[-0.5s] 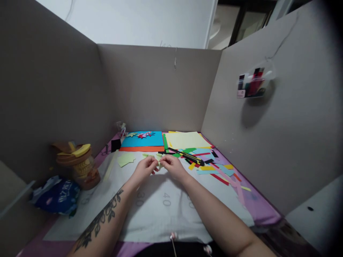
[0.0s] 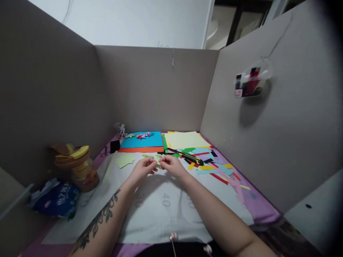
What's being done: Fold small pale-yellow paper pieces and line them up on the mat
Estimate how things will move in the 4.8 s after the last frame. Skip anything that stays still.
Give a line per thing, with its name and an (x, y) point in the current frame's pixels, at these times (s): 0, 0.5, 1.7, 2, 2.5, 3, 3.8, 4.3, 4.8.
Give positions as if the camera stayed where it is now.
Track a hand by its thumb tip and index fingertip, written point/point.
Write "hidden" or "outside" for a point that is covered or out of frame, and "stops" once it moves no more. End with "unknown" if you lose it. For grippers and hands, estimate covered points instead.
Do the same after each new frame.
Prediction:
left hand: (158, 163)/(157, 166) (159, 165)/(157, 168) (158, 163)/(158, 167) (159, 165)/(158, 170) (157, 162)/(158, 164) (157, 161)/(158, 163) (158, 163)/(158, 157) (157, 161)/(156, 160) (156, 161)/(155, 161)

